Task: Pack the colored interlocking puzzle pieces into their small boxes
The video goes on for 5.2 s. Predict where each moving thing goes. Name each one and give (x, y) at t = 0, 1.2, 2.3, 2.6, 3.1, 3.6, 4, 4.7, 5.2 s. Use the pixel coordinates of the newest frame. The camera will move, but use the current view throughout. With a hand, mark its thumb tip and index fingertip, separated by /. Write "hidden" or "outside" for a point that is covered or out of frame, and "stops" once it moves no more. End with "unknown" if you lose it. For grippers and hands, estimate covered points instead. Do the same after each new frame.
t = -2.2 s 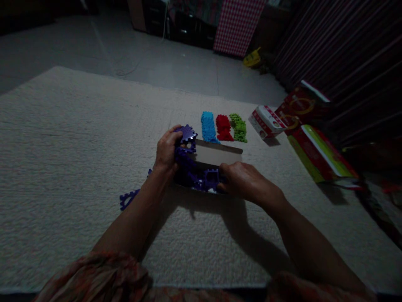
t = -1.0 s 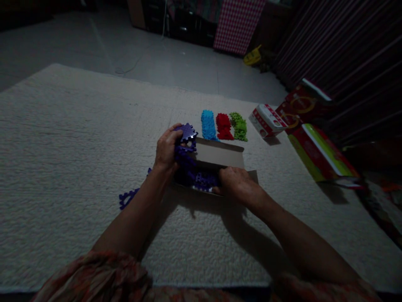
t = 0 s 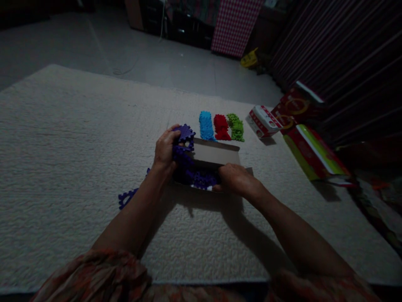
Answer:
bunch of purple puzzle pieces: (183, 149) (184, 150) (175, 143) (178, 145) (181, 145) (180, 146) (181, 146) (182, 146) (191, 147)
solid purple square puzzle piece: (185, 133) (186, 133) (175, 125) (178, 127) (182, 128) (182, 127) (183, 128) (185, 129) (191, 133)
purple window puzzle piece: hidden (220, 181) (214, 168) (211, 177) (217, 175) (216, 178) (212, 179) (221, 179) hidden
left hand: (180, 131)/(179, 125) (182, 132)/(181, 126) (171, 123)/(168, 118) (174, 126)/(172, 119) (177, 127)/(174, 120) (177, 126)/(175, 119) (179, 127)/(176, 121) (181, 129)/(179, 122) (189, 133)/(187, 125)

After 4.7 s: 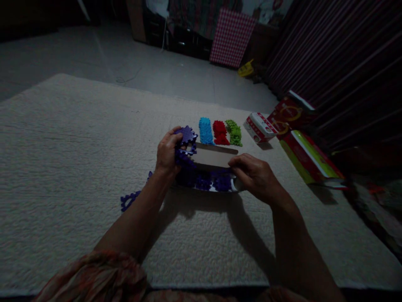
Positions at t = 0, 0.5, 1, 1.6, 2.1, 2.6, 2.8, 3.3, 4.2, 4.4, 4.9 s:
bunch of purple puzzle pieces: (184, 150) (192, 151) (194, 154) (198, 157) (193, 155) (189, 154) (185, 151) (167, 134) (190, 147) (193, 147) (196, 147)
solid purple square puzzle piece: (187, 134) (192, 138) (198, 145) (202, 148) (197, 147) (201, 140) (212, 135) (205, 180) (204, 182) (206, 179) hidden
left hand: (183, 134)/(181, 128) (190, 138)/(189, 131) (195, 140)/(196, 134) (198, 143)/(198, 136) (195, 142)/(193, 134) (189, 135)/(187, 132) (185, 138)/(184, 131) (166, 119)/(167, 110) (189, 130)/(189, 121) (192, 133)/(191, 125) (196, 135)/(193, 128)
right hand: (235, 167)/(229, 168) (217, 154)/(214, 154) (211, 156)/(207, 156) (211, 145)/(210, 143) (200, 145)/(204, 142) (207, 135)/(211, 135) (220, 133)/(221, 134) (213, 174)/(214, 173) (213, 179)/(214, 180) (215, 171)/(215, 174) (202, 167)/(202, 162)

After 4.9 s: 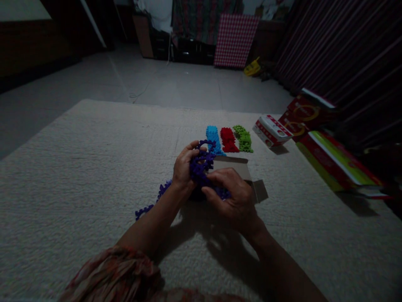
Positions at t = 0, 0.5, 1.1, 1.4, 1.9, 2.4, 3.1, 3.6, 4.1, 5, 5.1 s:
bunch of purple puzzle pieces: (202, 164) (207, 166) (212, 190) (215, 197) (217, 191) (217, 186) (219, 173) (214, 168) (215, 172) (213, 178) (212, 179)
left hand: (200, 151)/(198, 143) (203, 152)/(199, 143) (196, 180)/(195, 167) (195, 190)/(195, 175) (205, 184)/(209, 176) (213, 178)/(215, 175) (220, 167)/(215, 162) (213, 161)/(212, 159) (217, 168)/(217, 164) (217, 172)/(214, 168) (217, 172)/(215, 168)
right hand: (208, 185)/(207, 181) (215, 184)/(214, 174) (229, 194)/(227, 182) (234, 203)/(234, 194) (226, 187)/(226, 185) (227, 181)/(225, 179) (229, 168)/(227, 163) (222, 166)/(227, 150) (219, 169)/(221, 154) (216, 185)/(214, 166) (216, 187)/(214, 166)

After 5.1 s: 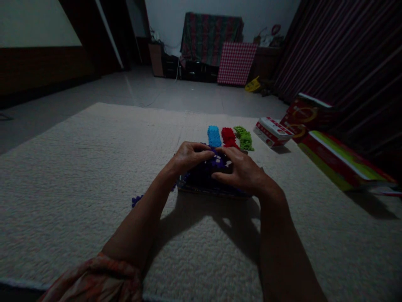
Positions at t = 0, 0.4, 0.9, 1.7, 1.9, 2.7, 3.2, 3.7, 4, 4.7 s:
bunch of purple puzzle pieces: (212, 163) (214, 163) (207, 162) (208, 156) (206, 154) (206, 152) (209, 154) (214, 160) (215, 161) (211, 156)
purple lattice square puzzle piece: hidden (223, 160) (236, 161) (239, 177) (238, 174) (234, 178) (237, 184) hidden hidden hidden
purple lattice square puzzle piece: hidden hidden hidden hidden hidden hidden hidden (224, 159) (225, 161) (237, 179)
left hand: (216, 154)/(214, 153) (220, 156)/(218, 155) (220, 152)/(217, 150) (218, 148)/(214, 144) (215, 145)/(211, 142) (213, 142)/(209, 140) (215, 144)/(213, 142) (222, 150)/(221, 149) (224, 151)/(223, 149) (220, 147)/(217, 144)
right hand: (215, 171)/(214, 151) (219, 171)/(218, 154) (234, 172)/(231, 155) (243, 186)/(236, 170) (240, 183)/(237, 167) (240, 184)/(236, 172) (245, 185)/(242, 175) (224, 170)/(225, 150) (222, 170)/(222, 152) (243, 183)/(240, 175)

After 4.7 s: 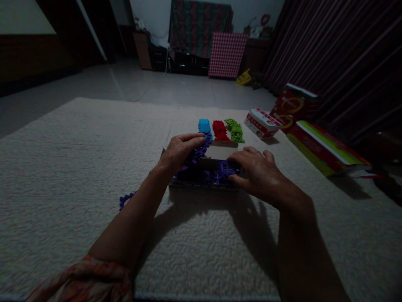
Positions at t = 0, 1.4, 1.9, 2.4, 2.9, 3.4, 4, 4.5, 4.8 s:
bunch of purple puzzle pieces: (200, 148) (198, 157) (194, 155) (196, 156) (197, 156) (198, 155) (193, 151) (189, 145) (194, 149)
small purple puzzle piece: hidden hidden (218, 166) (219, 176) (221, 177) hidden hidden hidden hidden
purple frame puzzle piece: hidden hidden hidden hidden hidden (206, 153) (206, 157) (204, 172) (204, 176)
left hand: (208, 138)/(206, 136) (209, 155)/(213, 143) (201, 140)/(201, 133) (202, 142)/(203, 136) (202, 142)/(203, 136) (202, 142)/(204, 137) (189, 138)/(196, 131) (184, 134)/(191, 127) (191, 137)/(197, 131)
right hand: (233, 174)/(230, 167) (210, 161)/(202, 155) (219, 160)/(213, 162) (226, 174)/(222, 176) (231, 175)/(229, 180) (214, 164)/(211, 152) (204, 164)/(204, 153) (203, 177)/(209, 171) (205, 170)/(211, 166)

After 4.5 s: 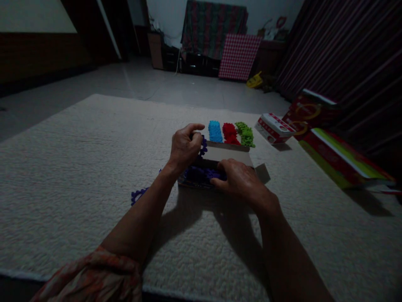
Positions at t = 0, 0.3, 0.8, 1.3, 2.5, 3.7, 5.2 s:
bunch of purple puzzle pieces: (202, 147) (207, 151) (214, 155) (186, 155) (202, 148) (204, 152) (209, 153)
left hand: (198, 135)/(205, 129) (205, 139)/(211, 134) (212, 142)/(219, 138) (182, 141)/(185, 137) (193, 152)/(199, 141) (191, 151)/(200, 145) (203, 153)/(203, 147)
right hand: (214, 179)/(219, 173) (216, 173)/(223, 169) (212, 162)/(211, 143) (182, 159)/(185, 141) (205, 154)/(211, 136) (211, 160)/(209, 140) (205, 159)/(207, 145)

